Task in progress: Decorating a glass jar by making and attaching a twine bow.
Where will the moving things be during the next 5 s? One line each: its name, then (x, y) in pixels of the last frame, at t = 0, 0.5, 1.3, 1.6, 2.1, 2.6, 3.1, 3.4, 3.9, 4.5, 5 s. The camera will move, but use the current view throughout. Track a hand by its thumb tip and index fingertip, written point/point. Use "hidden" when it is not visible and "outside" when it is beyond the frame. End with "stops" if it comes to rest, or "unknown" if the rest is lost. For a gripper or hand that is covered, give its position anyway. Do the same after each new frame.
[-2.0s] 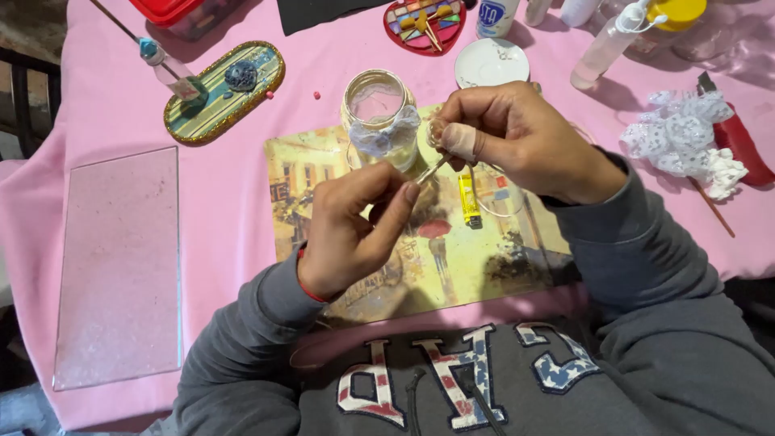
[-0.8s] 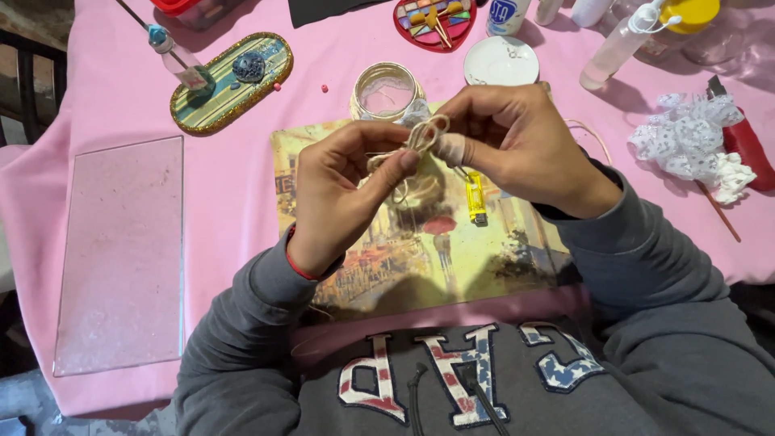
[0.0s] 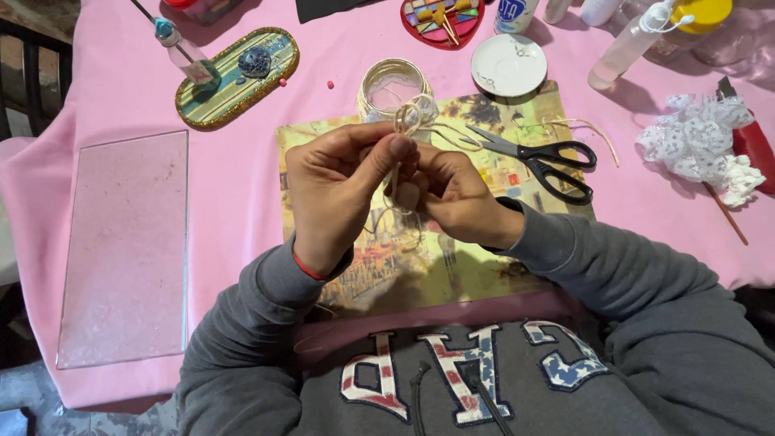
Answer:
beige twine bow: (408, 127) (418, 139) (431, 159) (427, 158) (416, 150) (415, 153) (415, 162) (413, 154) (412, 153) (421, 164) (402, 165)
left hand: (400, 148)/(400, 129) (409, 158)/(409, 134) (426, 173)/(424, 154) (426, 170)/(421, 151) (387, 135)/(397, 144) (373, 144)/(387, 149) (367, 157)/(385, 160) (423, 167)/(419, 159) (420, 163)/(421, 151) (436, 177)/(430, 155) (414, 160)/(413, 154)
right hand: (407, 199)/(393, 183) (391, 211)/(384, 203) (455, 151)/(449, 143) (446, 155)/(445, 153) (441, 129)/(441, 166) (445, 133)/(446, 158) (451, 133)/(456, 163) (450, 152)/(442, 169) (452, 134)/(443, 150) (457, 131)/(451, 155) (443, 178)/(431, 189)

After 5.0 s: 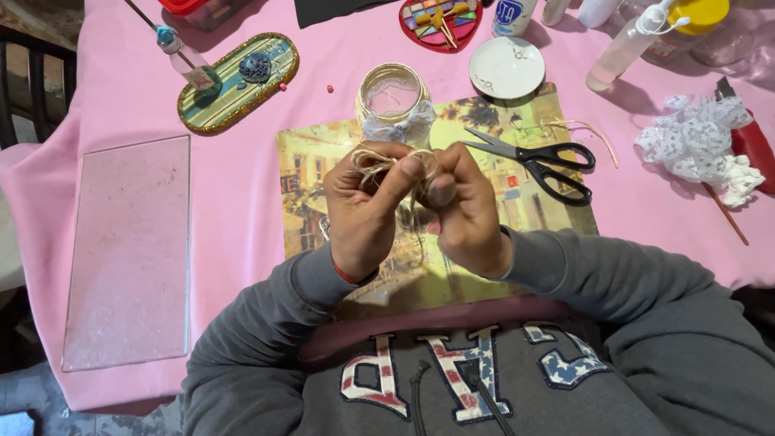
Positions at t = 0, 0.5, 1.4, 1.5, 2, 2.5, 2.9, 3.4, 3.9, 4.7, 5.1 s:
beige twine bow: (400, 166) (410, 167) (431, 157) (424, 156) (433, 171) (421, 161) (441, 159) (436, 153) (429, 144) (438, 151) (444, 183)
left hand: (411, 161)/(410, 155) (440, 178)/(429, 161) (434, 167)/(429, 162) (439, 169)/(427, 152) (433, 176)/(434, 148) (412, 160)/(419, 150) (423, 168)/(419, 164) (424, 167)/(418, 142) (424, 159)/(419, 148) (434, 196)/(443, 183) (429, 209)/(433, 214)
right hand: (440, 179)/(428, 190) (495, 152)/(436, 144) (464, 122)/(452, 146) (437, 138)/(442, 153) (442, 144)/(441, 171) (441, 142)/(447, 162) (448, 131)/(453, 131) (451, 139)/(435, 133) (442, 148)/(434, 143) (445, 149)/(436, 149) (440, 207)/(447, 198)

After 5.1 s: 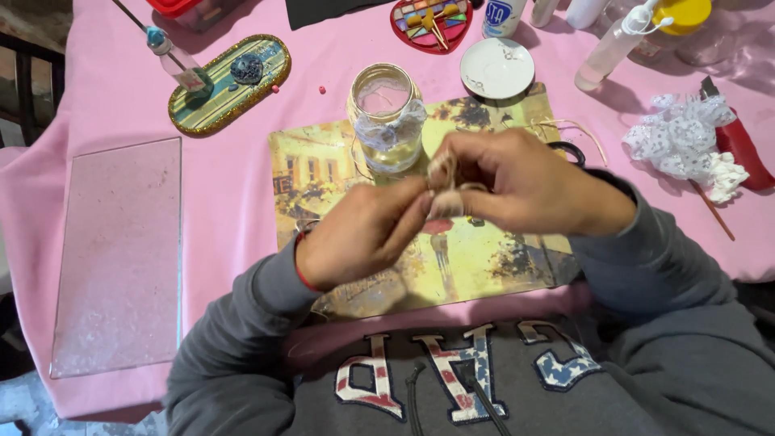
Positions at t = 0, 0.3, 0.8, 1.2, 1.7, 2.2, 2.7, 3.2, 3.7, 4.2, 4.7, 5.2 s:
beige twine bow: (441, 183) (475, 282) (439, 230) (420, 203) (411, 190) (419, 166) (419, 156) (410, 170) (427, 179) (454, 330) (455, 293) (426, 203)
left hand: (426, 208)/(429, 213) (435, 314)/(418, 328) (413, 255)/(394, 277) (401, 234)/(406, 236) (392, 170)/(392, 184) (394, 173)/(391, 184) (385, 164)/(391, 179) (385, 166)/(388, 167) (384, 183)/(397, 193) (432, 325)/(414, 343) (391, 286)/(414, 309) (450, 233)/(431, 173)
right hand: (437, 206)/(443, 197) (460, 307)/(470, 301) (442, 263)/(428, 236) (437, 222)/(420, 192) (439, 200)/(415, 162) (435, 155)/(437, 153) (431, 129)/(432, 142) (440, 138)/(429, 164) (468, 157)/(454, 174) (471, 330)/(507, 328) (484, 277)/(515, 293) (462, 188)/(469, 221)

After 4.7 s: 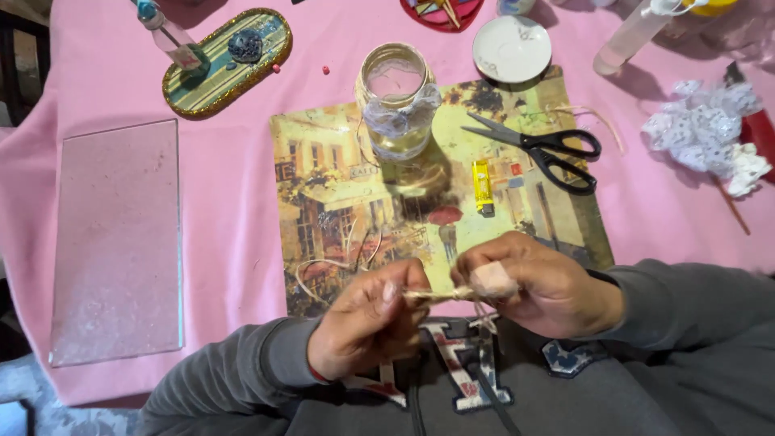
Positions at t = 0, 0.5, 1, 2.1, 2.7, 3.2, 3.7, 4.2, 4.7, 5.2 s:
beige twine bow: (457, 294) (428, 205) (441, 180) (430, 194) (430, 173) (454, 156) (435, 169) (431, 171) (440, 178) (426, 165)
left hand: (393, 287)/(415, 310) (453, 236)/(435, 176) (420, 184)/(431, 167) (438, 203)/(433, 170) (432, 186)/(405, 146) (455, 208)/(448, 219) (437, 197)/(444, 180) (428, 177)/(424, 172) (432, 198)/(432, 191) (423, 168)/(416, 143)
right hand: (485, 279)/(515, 294) (464, 190)/(471, 223) (439, 215)/(425, 197) (500, 186)/(512, 191) (440, 190)/(435, 178) (458, 160)/(462, 162) (449, 178)/(444, 171) (440, 181)/(440, 176) (450, 164)/(449, 166) (443, 173)/(430, 160)

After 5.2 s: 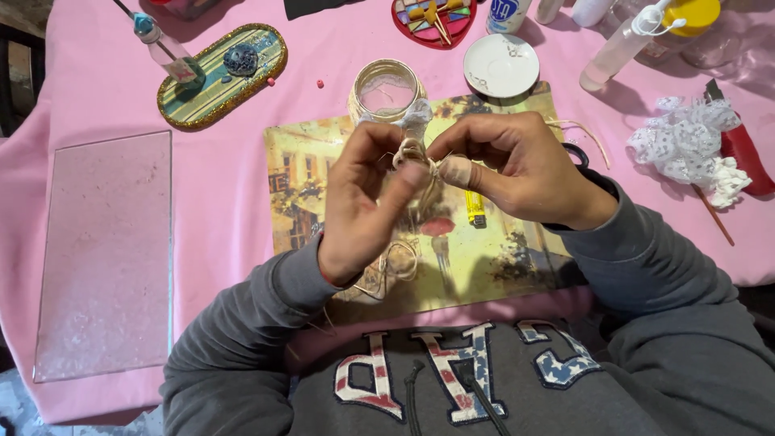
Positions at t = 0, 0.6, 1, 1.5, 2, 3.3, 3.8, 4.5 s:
left hand: (421, 166)/(414, 142) (444, 181)/(438, 165) (437, 187)/(437, 167) (448, 196)/(446, 183) (444, 197)/(441, 181) (433, 175)/(442, 156) (409, 152)/(457, 183) (431, 192)/(440, 173)
right hand: (440, 171)/(427, 159) (452, 164)/(449, 153) (477, 166)/(457, 158) (466, 172)/(457, 166) (463, 171)/(449, 153) (459, 159)/(454, 151) (457, 165)/(444, 153) (444, 172)/(437, 111)

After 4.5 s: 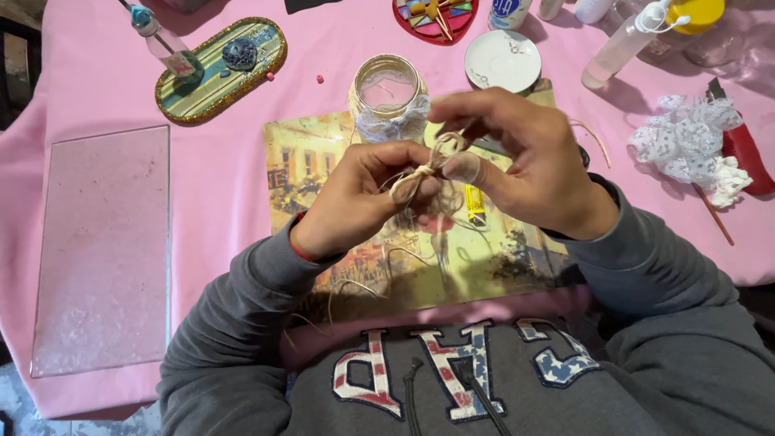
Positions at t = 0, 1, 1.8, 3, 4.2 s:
beige twine bow: (427, 168) (410, 171) (400, 165) (376, 119) (394, 179)
left hand: (433, 191)/(442, 172) (410, 183)/(422, 160) (399, 170)/(401, 167) (375, 130)/(379, 115) (410, 171)/(409, 173)
right hand: (446, 171)/(439, 110) (443, 190)/(461, 199) (459, 169)/(447, 161) (432, 122)/(423, 109) (433, 155)/(415, 130)

